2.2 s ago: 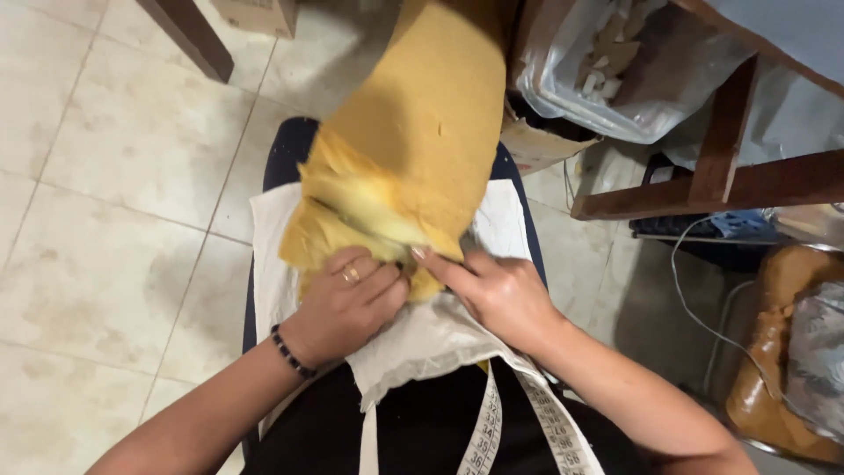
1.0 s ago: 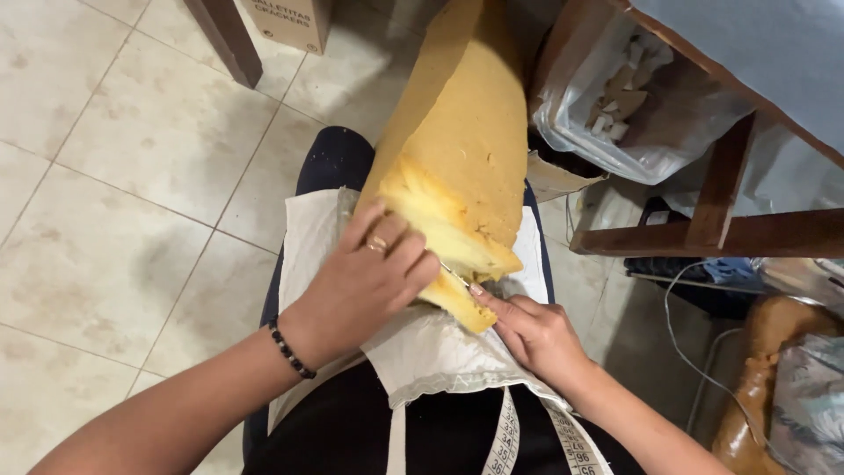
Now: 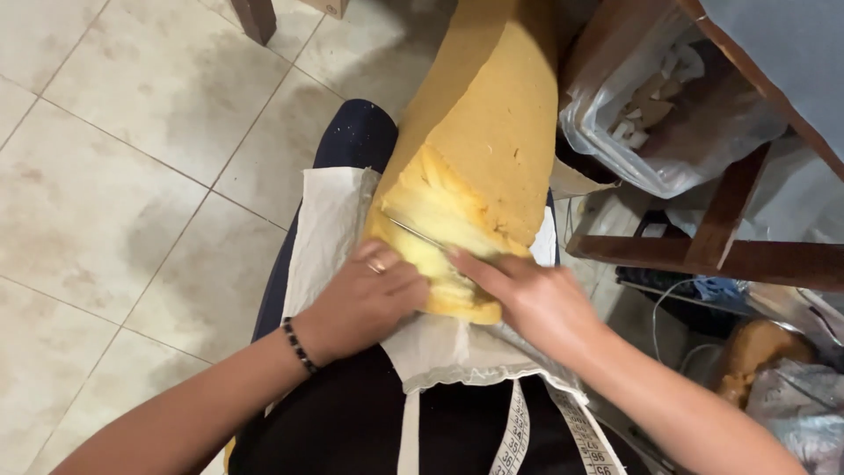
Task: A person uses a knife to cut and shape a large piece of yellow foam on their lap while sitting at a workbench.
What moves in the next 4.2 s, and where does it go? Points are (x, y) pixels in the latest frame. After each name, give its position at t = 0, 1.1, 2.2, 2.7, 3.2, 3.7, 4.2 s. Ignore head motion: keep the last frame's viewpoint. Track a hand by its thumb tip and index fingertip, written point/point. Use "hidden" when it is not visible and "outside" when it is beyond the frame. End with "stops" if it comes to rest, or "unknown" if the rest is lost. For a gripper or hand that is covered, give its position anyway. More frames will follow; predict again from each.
large yellow foam block: (477, 125) (484, 133) (493, 152) (485, 147) (489, 161) (492, 137) (488, 155)
knife: (435, 244) (439, 246) (520, 314) (420, 247) (507, 316) (382, 221) (456, 297)
yellow foam slice: (435, 288) (417, 278) (394, 280) (388, 279) (385, 281) (367, 275) (378, 288)
left hand: (429, 295)/(417, 296) (430, 328)/(418, 325) (433, 311)/(434, 301) (430, 313)/(435, 302) (405, 322)/(415, 306) (415, 329)/(423, 318) (390, 319)/(408, 324)
right hand: (484, 286)/(450, 257) (495, 279)/(470, 263) (567, 361)/(546, 340) (470, 289)/(448, 267) (544, 356)/(525, 331) (423, 261)/(393, 231) (525, 347)/(488, 317)

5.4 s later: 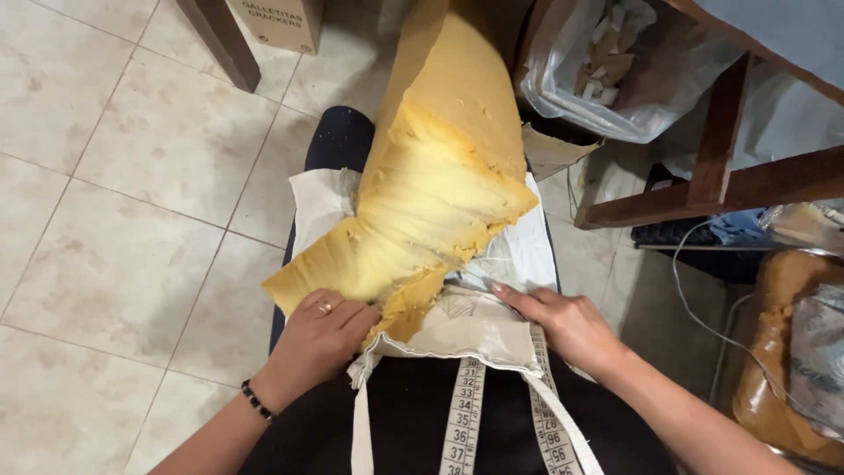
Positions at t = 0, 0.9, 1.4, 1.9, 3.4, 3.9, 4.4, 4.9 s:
knife: (475, 280) (413, 249) (466, 257) (385, 233) hidden (502, 179) (536, 177) (582, 66)
yellow foam slice: (353, 277) (352, 282) (348, 285) (329, 299) hidden outside hidden hidden
left hand: (360, 311)/(372, 316) (348, 325)/(362, 328) (358, 345)/(360, 337) (338, 362)/(343, 348) unknown
right hand: (556, 317)/(499, 289) (469, 279)/(425, 254) (509, 303)/(492, 274) (445, 263)/(406, 240) unknown

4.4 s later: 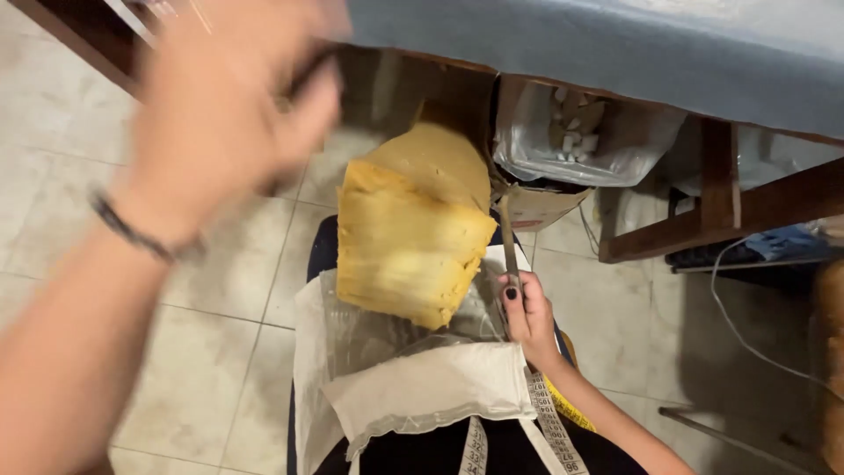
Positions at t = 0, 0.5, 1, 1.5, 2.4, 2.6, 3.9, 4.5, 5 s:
large yellow foam block: (415, 218) (427, 211) (427, 230) (419, 208) (401, 201) stops
knife: (509, 253) (519, 158) (480, 221) (507, 188) (404, 242) (379, 246) (388, 259) (423, 250) (426, 262)
right hand: (508, 291)/(499, 283) (508, 207)/(498, 192) (483, 256)/(473, 241) (504, 233)/(495, 217) (456, 241)/(426, 232) (428, 244)/(400, 242) (447, 249)/(402, 254) (498, 235)/(441, 244) (482, 261)/(447, 261)

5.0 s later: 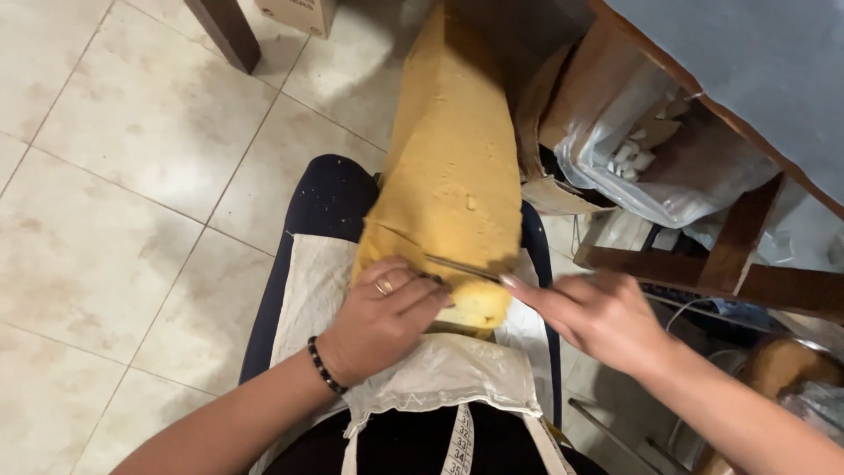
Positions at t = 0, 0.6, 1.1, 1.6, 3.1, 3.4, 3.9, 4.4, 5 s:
large yellow foam block: (448, 165) (472, 163) (488, 173) (471, 174) (457, 206) (467, 203) (467, 189) (462, 203) (462, 199)
knife: (477, 272) (521, 319) (539, 328) (562, 320) (528, 367) (467, 331) (403, 300) (537, 378) (527, 336)
yellow foam slice: hidden (440, 292) (466, 303) (433, 292) (405, 343) (406, 349) (395, 342) (393, 350) (396, 316)
left hand: (453, 299)/(453, 297) (439, 299)/(444, 301) (466, 286)/(492, 278) (469, 291)/(482, 275) (425, 375)/(418, 372) (436, 387)/(415, 389) (424, 390)/(408, 389) (413, 388)/(392, 397) (428, 337)/(436, 332)
right hand: (545, 295)/(508, 285) (579, 340)/(552, 325) (579, 370)/(574, 354) (600, 375)/(597, 354) (584, 401)/(561, 391) (555, 361)/(509, 360) (465, 308)/(410, 304) (587, 420)/(571, 404) (580, 385)/(568, 367)

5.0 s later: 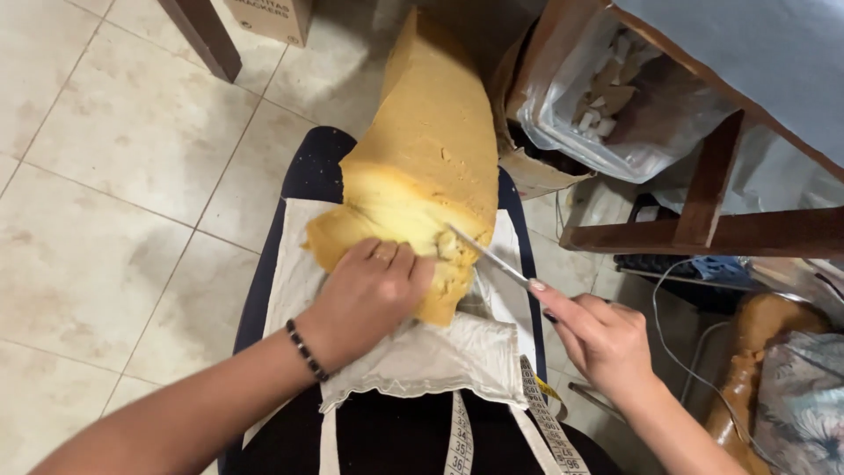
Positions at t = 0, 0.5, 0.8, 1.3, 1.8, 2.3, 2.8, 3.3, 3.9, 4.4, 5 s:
large yellow foam block: (429, 139) (425, 136) (428, 146) (428, 137) (426, 146) (421, 153) (419, 139) (421, 146) (415, 155) (422, 156) (426, 165)
knife: (501, 264) (351, 229) (414, 270) (407, 263) (395, 259) (441, 284) (394, 257) (388, 257) (403, 272) (416, 278) (463, 329)
yellow foam slice: (376, 257) (350, 275) (368, 292) (365, 290) (361, 294) (364, 303) (349, 307) (346, 310) (347, 332) (342, 342) (323, 350)
left hand: (409, 275)/(415, 270) (403, 302)/(399, 303) (402, 306)/(398, 312) (399, 315)/(392, 326) (386, 328)/(384, 331) (365, 334)/(371, 338) (351, 336)/(357, 345) (346, 356)/(360, 344) (327, 381)/(342, 369) (291, 383)/(323, 370) (258, 406)/(301, 380)
right hand: (556, 305)/(541, 285) (402, 249)/(370, 233) (480, 281)/(436, 271) (507, 296)/(444, 279) (470, 283)/(435, 272) (501, 309)/(477, 297) (456, 283)/(427, 268) (446, 287)/(424, 272) (456, 304)/(440, 287) (462, 311)/(443, 294) (517, 358)/(491, 344)

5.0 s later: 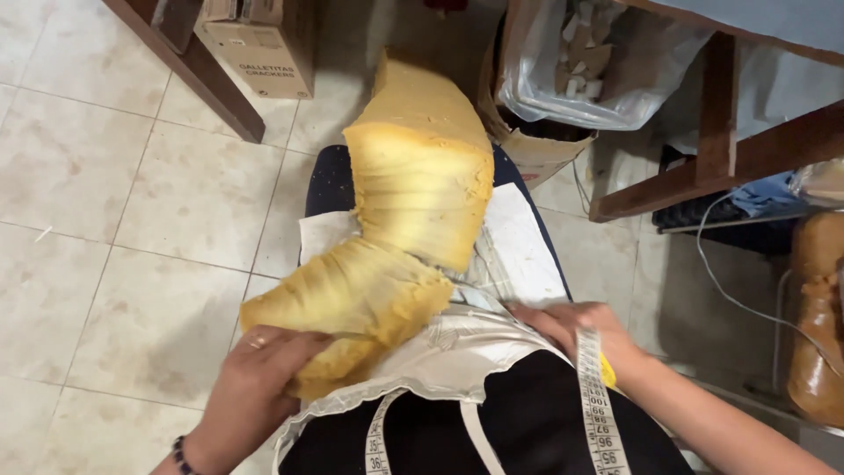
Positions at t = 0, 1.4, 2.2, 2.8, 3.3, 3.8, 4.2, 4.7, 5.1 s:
knife: (481, 293) (439, 224) (442, 215) (444, 212) (439, 211) (517, 174) (519, 113) (481, 122) (449, 153)
yellow foam slice: (346, 306) (129, 90) outside outside hidden hidden hidden hidden hidden
left hand: (308, 374)/(339, 346) (74, 220)/outside outside outside (350, 222)/(330, 175) (393, 201)/(361, 157) (383, 168)/(368, 131) (375, 194)/(365, 144) (375, 217)/(359, 175)
right hand: (540, 312)/(508, 299) (473, 251)/(458, 223) (472, 243)/(459, 218) (477, 239)/(464, 213) (475, 240)/(462, 215) (530, 218)/(527, 195) (525, 161)/(533, 136) (502, 154)/(501, 140) (479, 182)/(474, 170)

